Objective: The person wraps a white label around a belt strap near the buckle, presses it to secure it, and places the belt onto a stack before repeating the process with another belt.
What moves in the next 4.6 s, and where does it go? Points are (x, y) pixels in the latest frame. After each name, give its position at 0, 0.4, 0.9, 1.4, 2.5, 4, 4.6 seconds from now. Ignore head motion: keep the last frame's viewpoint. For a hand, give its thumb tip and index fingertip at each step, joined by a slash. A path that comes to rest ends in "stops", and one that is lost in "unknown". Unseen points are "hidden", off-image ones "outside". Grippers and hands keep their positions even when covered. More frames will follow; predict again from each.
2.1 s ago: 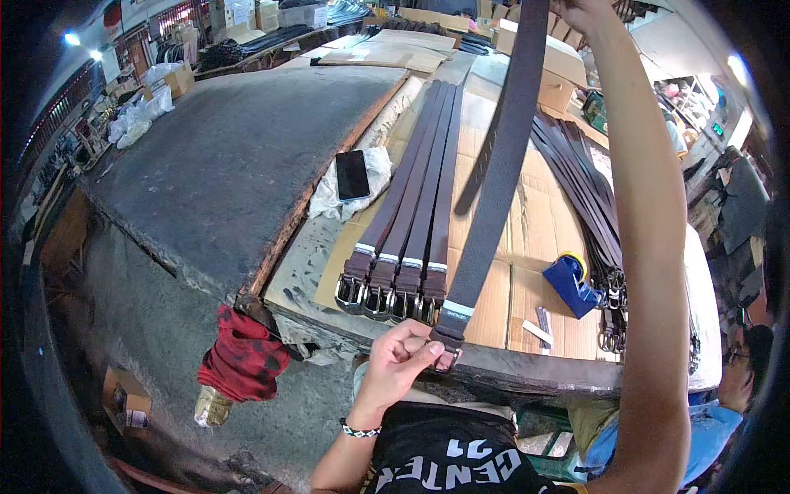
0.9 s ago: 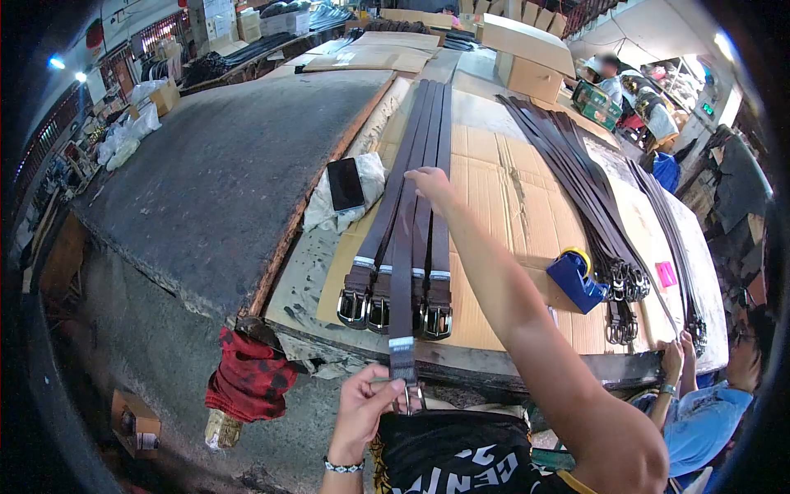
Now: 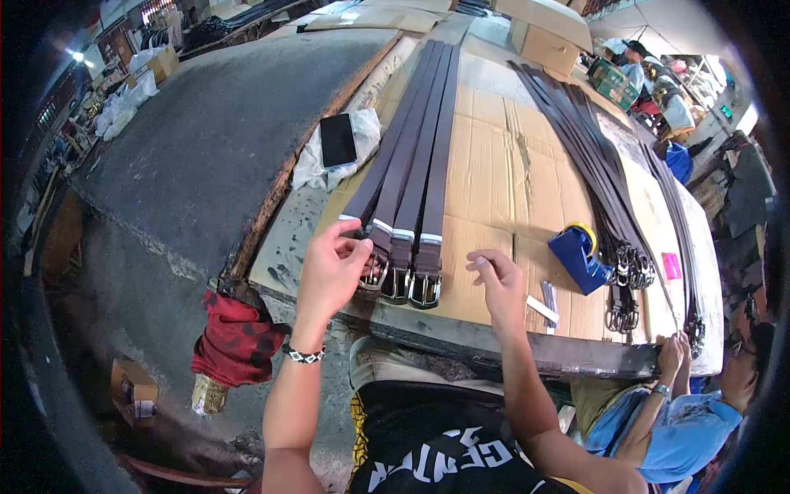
brown leather belt with silver buckle: hidden hidden hidden hidden hidden (597, 168) (519, 227)
left hand: (368, 244)/(361, 230) (361, 232)/(343, 207) (383, 273)/(367, 227) (382, 258)/(388, 229) (394, 262)/(391, 233) (389, 261)/(388, 233) (497, 360)/(497, 371)
right hand: (478, 259)/(471, 257) (483, 288)/(475, 287) (484, 290)/(477, 291) (482, 293)/(477, 290) (639, 255)/(643, 252) (584, 221)/(586, 227) (492, 387)/(506, 378)

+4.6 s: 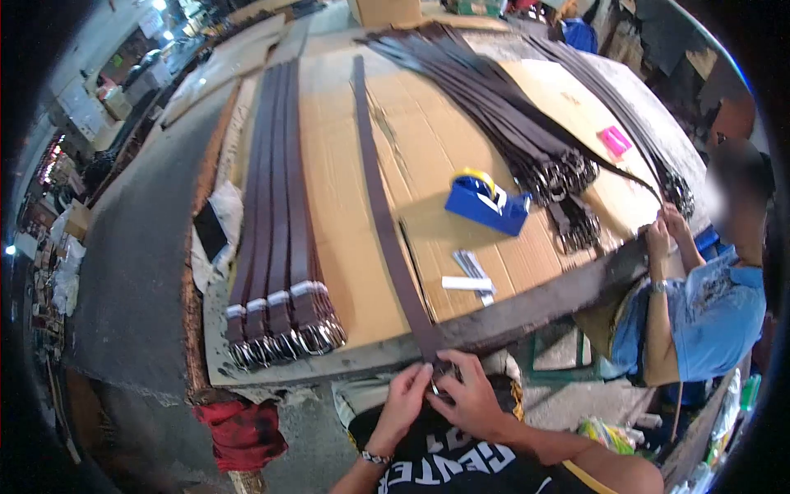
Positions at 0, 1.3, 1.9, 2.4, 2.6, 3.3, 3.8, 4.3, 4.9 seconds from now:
brown leather belt with silver buckle: (383, 222) (371, 247) (369, 251) (369, 253) (369, 251) (368, 246) (363, 250) (367, 252) (364, 259)
white paper label strip: (467, 284) (395, 341) (380, 359) (383, 359) (383, 358) (382, 361) (379, 360) (385, 361) (392, 367)
left hand: (428, 367)/(437, 374) (384, 360)/(391, 352) (386, 363)/(390, 358) (384, 362)/(384, 360) (381, 363)/(385, 362) (383, 363)/(386, 361) (369, 375)/(360, 368) (372, 364)/(381, 362) (369, 368)/(380, 363)
right hand: (433, 396)/(443, 382) (408, 336)/(405, 331) (393, 355)/(394, 339) (401, 353)/(399, 339) (401, 352)/(398, 340) (396, 360)/(403, 362) (390, 360)/(393, 364) (399, 355)/(398, 359) (393, 360)/(402, 363)

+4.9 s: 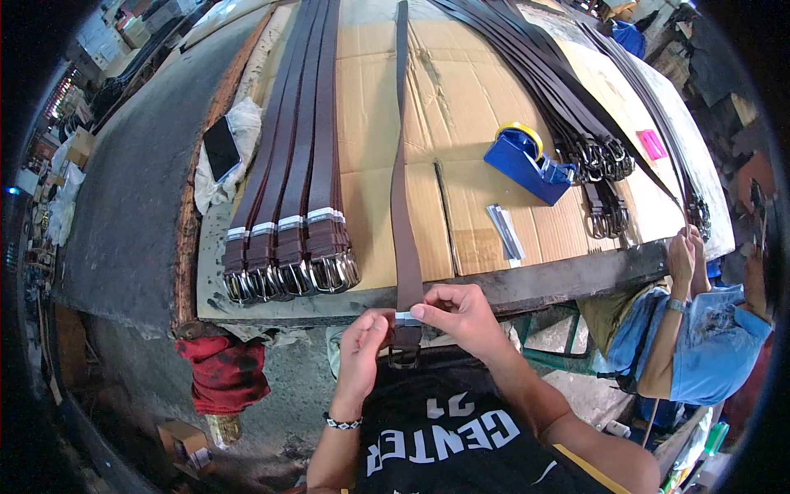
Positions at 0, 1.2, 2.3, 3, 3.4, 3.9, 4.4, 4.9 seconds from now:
white paper label strip: (407, 319) (406, 325) (411, 333) (406, 333) stops
left hand: (385, 317)/(396, 312) (396, 319)/(397, 329) (402, 330)/(401, 338) (394, 328)/(397, 334) (399, 332)/(400, 340) (394, 333)/(396, 331) (401, 339)/(401, 340) (394, 329)/(397, 336)
right hand: (415, 310)/(422, 316) (412, 328)/(423, 326) (415, 335)/(428, 335) (412, 334)/(426, 335) (414, 335)/(429, 338) (406, 329)/(422, 329) (406, 328)/(419, 328) (410, 334)/(421, 335)

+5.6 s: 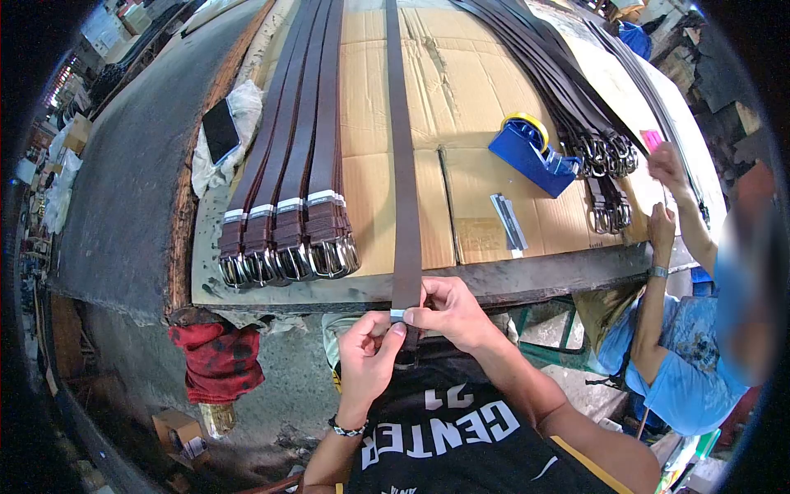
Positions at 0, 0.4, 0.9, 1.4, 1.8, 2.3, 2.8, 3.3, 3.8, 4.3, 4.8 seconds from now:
brown leather belt with silver buckle: (405, 183) (408, 182) (412, 173) (418, 164) (421, 161) (425, 162) (422, 162) (406, 177) (400, 176) (396, 172) (393, 175)
piece of clear tape: hidden hidden hidden (566, 157) (566, 155) (574, 162) (577, 168) (589, 185) (408, 309) stops
right hand: (404, 312)/(419, 315) (406, 310)/(420, 312) (449, 281)/(445, 284) (576, 165)/(575, 161) (577, 157)/(570, 158) (587, 169)/(575, 163) (586, 175)/(576, 173) (605, 199)/(597, 194) (419, 318)/(416, 310) (417, 316)/(410, 271) (415, 314)/(410, 266)

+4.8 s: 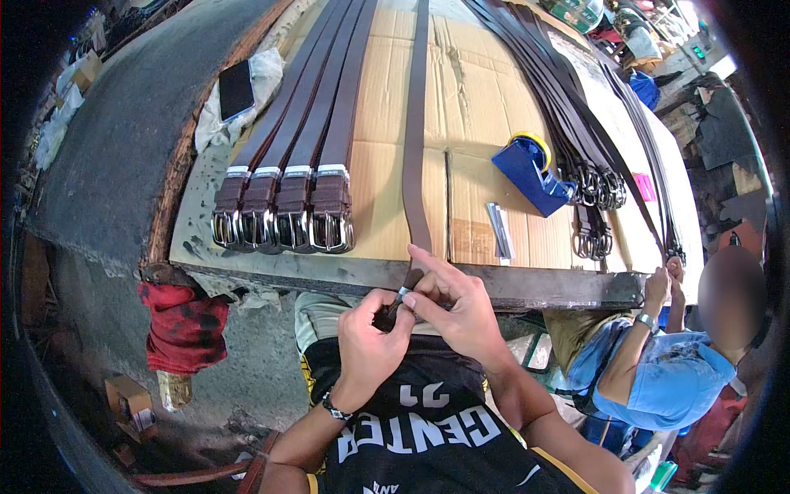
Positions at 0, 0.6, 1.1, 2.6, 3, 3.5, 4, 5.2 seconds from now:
left hand: (406, 303)/(399, 303) (410, 302)/(399, 301) (403, 304)/(400, 308) (369, 292)/(381, 296) (387, 304)/(378, 291) (387, 297)/(378, 288) (384, 286)/(382, 283) (396, 288)/(395, 293)
right hand: (410, 299)/(413, 251) (410, 299)/(416, 252) (411, 295)/(423, 246) (411, 290)/(415, 298) (407, 290)/(412, 298) (404, 291)/(408, 297) (404, 290)/(410, 297) (404, 291)/(404, 293)

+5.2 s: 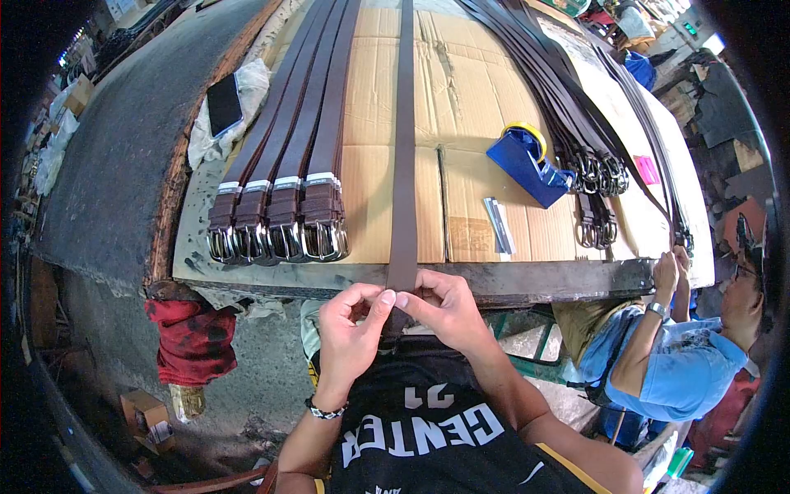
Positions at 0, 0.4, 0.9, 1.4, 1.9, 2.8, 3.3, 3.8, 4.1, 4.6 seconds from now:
left hand: (390, 293)/(390, 298) (384, 293)/(388, 299) (383, 293)/(385, 300) (390, 307)/(388, 306) (393, 298)/(387, 302) (390, 293)/(387, 296) (391, 293)/(388, 297) (382, 291)/(383, 299) (373, 287)/(384, 295) (391, 307)/(407, 323)
right hand: (398, 296)/(400, 297) (403, 300)/(412, 304) (404, 297)/(416, 304) (403, 299)/(411, 304) (405, 300)/(421, 305) (408, 299)/(409, 299) (399, 292)/(408, 297) (405, 298)/(413, 305) (410, 296)/(416, 303) (418, 293)/(413, 300)

